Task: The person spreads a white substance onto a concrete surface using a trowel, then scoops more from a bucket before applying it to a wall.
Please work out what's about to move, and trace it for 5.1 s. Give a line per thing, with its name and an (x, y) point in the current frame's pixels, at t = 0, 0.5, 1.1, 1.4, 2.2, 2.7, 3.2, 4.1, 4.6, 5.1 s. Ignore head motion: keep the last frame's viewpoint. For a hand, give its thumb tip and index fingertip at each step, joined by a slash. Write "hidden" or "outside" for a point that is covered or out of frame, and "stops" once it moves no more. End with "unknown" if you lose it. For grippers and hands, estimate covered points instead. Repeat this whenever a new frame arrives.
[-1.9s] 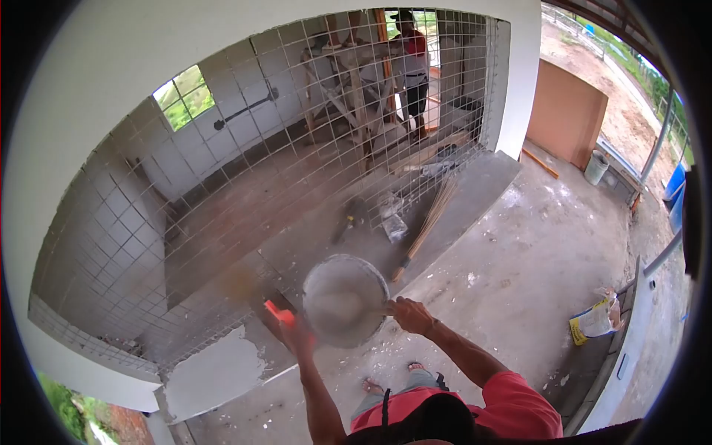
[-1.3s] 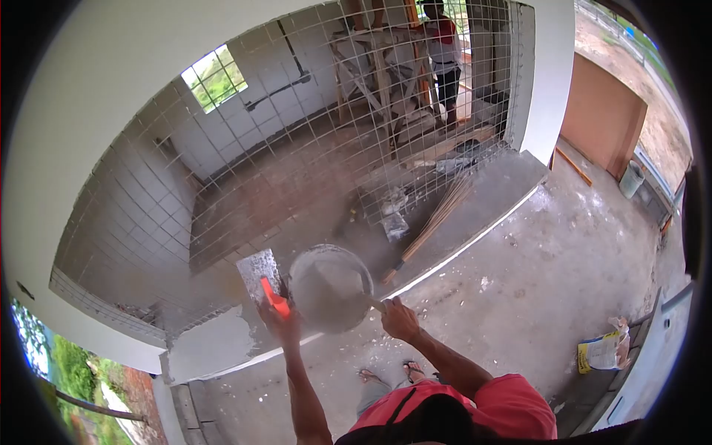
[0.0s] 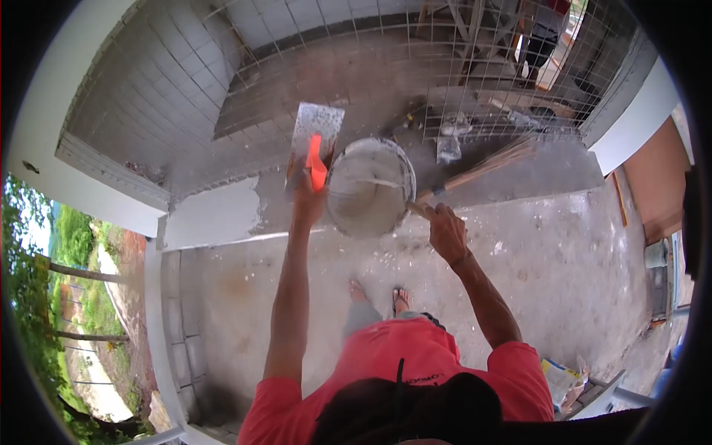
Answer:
flat finishing trowel with orange handle: (315, 150) (366, 132) (362, 141) (358, 138) (356, 142) (345, 163) (363, 150) (381, 140) (394, 142) (394, 150)
pointed trowel with wooden handle: (403, 196) (421, 175) (421, 190) (419, 195) (413, 192) (398, 233) (417, 189) (431, 190) (433, 203) (435, 190)
round plaster bucket: (370, 187) (394, 189) (392, 194) (388, 192) (379, 199) (389, 201) (390, 201) (404, 198) (413, 197) (410, 206)
left hand: (324, 185)/(315, 169) (371, 172)/(366, 151) (359, 180)/(353, 161) (356, 175)/(352, 157) (349, 183)/(345, 164) (352, 202)/(345, 188) (360, 189)/(356, 173) (380, 180)/(377, 163) (393, 179)/(392, 161) (392, 189)/(389, 168)
right hand: (435, 222)/(426, 206) (442, 197)/(438, 181) (448, 216)/(437, 203) (448, 215)/(437, 204) (444, 207)/(428, 197) (423, 257)/(410, 238) (448, 205)/(430, 193) (449, 222)/(442, 205) (445, 231)/(438, 212) (443, 216)/(443, 207)

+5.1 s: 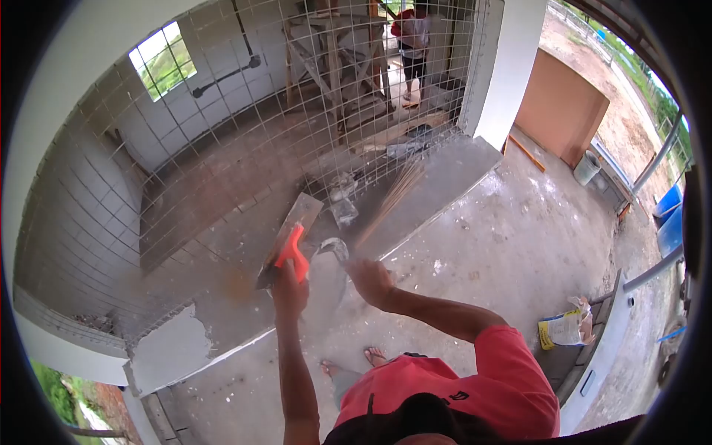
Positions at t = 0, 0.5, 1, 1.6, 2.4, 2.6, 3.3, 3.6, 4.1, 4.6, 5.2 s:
flat finishing trowel with orange handle: (289, 243) (270, 246) (271, 240) (277, 232) (281, 225) (278, 227) (308, 228) (317, 232) (309, 230) (286, 229) (196, 292)
pointed trowel with wooden handle: (340, 258) (336, 262) (335, 262) (328, 268) (317, 264) (329, 267) (345, 265) (346, 264) (346, 282) (327, 301) (281, 271)
round plaster bucket: (324, 284) (314, 287) (309, 287) (307, 287) (307, 284) (307, 285) (323, 284) (324, 286) (325, 284) (317, 279) (263, 286)
left hand: (302, 276)/(292, 260) (276, 281)/(266, 265) (277, 273)/(269, 254) (279, 270)/(271, 250) (282, 261)/(272, 241) (282, 266)/(271, 245) (312, 265)/(306, 248) (318, 267)/(313, 247) (313, 269)/(309, 254) (300, 267)/(291, 255) (207, 302)/(195, 301)
right hand: (358, 277)/(354, 269) (363, 269)/(337, 266) (363, 269)/(338, 266) (363, 271)/(342, 271) (353, 267)/(333, 266) (360, 266)/(342, 266) (364, 272)/(360, 268) (366, 276)/(356, 272) (373, 285)/(357, 282) (359, 305)/(349, 300) (331, 275)/(323, 266)

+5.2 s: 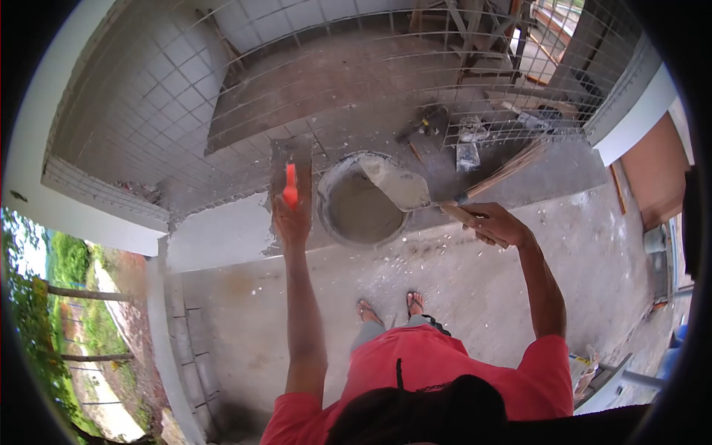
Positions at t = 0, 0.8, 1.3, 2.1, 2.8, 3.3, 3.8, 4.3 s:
flat finishing trowel with orange handle: (291, 184) (274, 241) (292, 220) (284, 147) (318, 156) (270, 172) (226, 248) (206, 272)
pointed trowel with wooden handle: (414, 195) (395, 192) (377, 187) (414, 147) (403, 147) (405, 193) (385, 202) (369, 205)
left hand: (302, 199)/(285, 193) (265, 247)/(272, 238) (277, 231)/(294, 221) (288, 174)/(306, 167) (301, 180)/(325, 174) (264, 189)/(282, 186) (236, 265)/(246, 262) (209, 299)/(212, 293)
right hand: (471, 223)/(460, 209) (444, 233)/(439, 221) (412, 261)/(416, 232) (447, 216)/(439, 195) (462, 213)/(447, 191) (469, 216)/(458, 207) (410, 202)/(411, 190) (192, 293)/(187, 285)

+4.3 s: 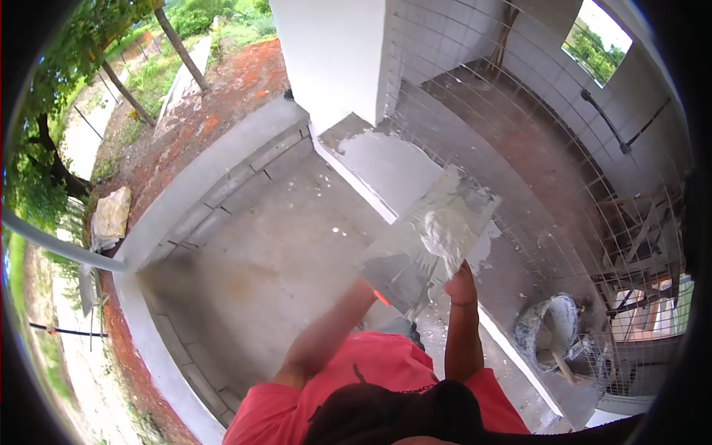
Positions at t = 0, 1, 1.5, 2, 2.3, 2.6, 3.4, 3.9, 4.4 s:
flat finishing trowel with orange handle: (428, 239) (352, 138) (359, 143) (389, 156) (373, 136) (377, 146) (355, 148) (355, 144) (359, 121)
left hand: (394, 257)/(407, 258) (238, 210)/(242, 214) (230, 162)/(232, 169) (230, 153)/(232, 160) (240, 148)/(241, 154) (244, 151)/(244, 157) (237, 168)/(236, 175) stops
right hand: (435, 265)/(435, 250) (364, 132)/(363, 141) (366, 136)/(365, 147) (389, 150)/(398, 160) (371, 135)/(376, 140) (378, 145)/(386, 153) (351, 146)/(361, 146) (351, 142)/(361, 143) (355, 121)/(364, 120)

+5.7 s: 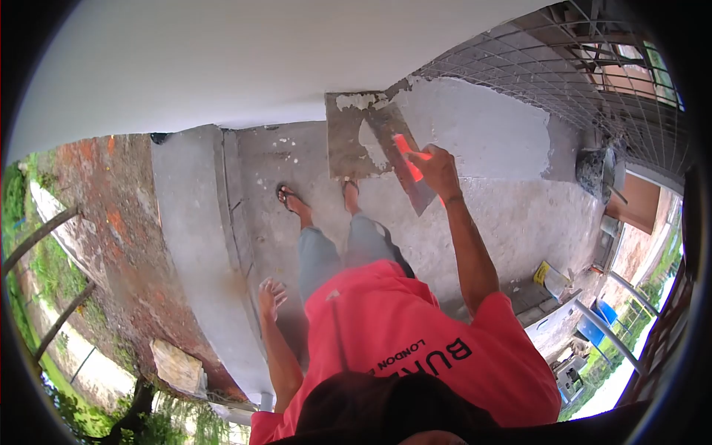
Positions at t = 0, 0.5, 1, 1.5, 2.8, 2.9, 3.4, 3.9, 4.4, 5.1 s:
flat finishing trowel with orange handle: (403, 156) (402, 133) (420, 162) (390, 116) (356, 118) (353, 116) (369, 129) (417, 169) (400, 117) (420, 179)
left hand: (269, 280)/(271, 278) (280, 292)/(282, 290) (280, 286)/(281, 284) (279, 287)/(280, 284) (279, 290)/(280, 287) (280, 290)/(281, 288) (279, 290)/(281, 288) (280, 286)/(281, 283) stops
right hand: (409, 158)/(424, 161) (402, 139)/(410, 123) (423, 163)/(421, 144) (390, 122)/(398, 106) (352, 125)/(361, 107) (351, 124)/(360, 107) (369, 136)/(380, 119) (421, 172)/(420, 154) (400, 123)/(407, 106) (421, 182)/(428, 167)

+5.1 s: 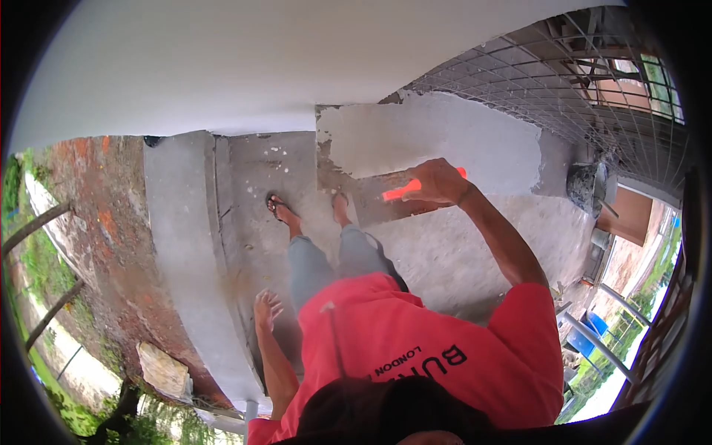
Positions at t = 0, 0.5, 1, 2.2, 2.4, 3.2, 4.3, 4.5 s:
flat finishing trowel with orange handle: (407, 194) (337, 131) (340, 141) (365, 148) (344, 133) (345, 130) (325, 133) (314, 132)
right hand: (408, 197)/(416, 182) (336, 140)/(345, 125) (340, 145)/(352, 130) (367, 154)/(374, 137) (345, 139)/(355, 123) (342, 136)/(356, 121) (325, 142)/(335, 126) (311, 138)/(324, 123)

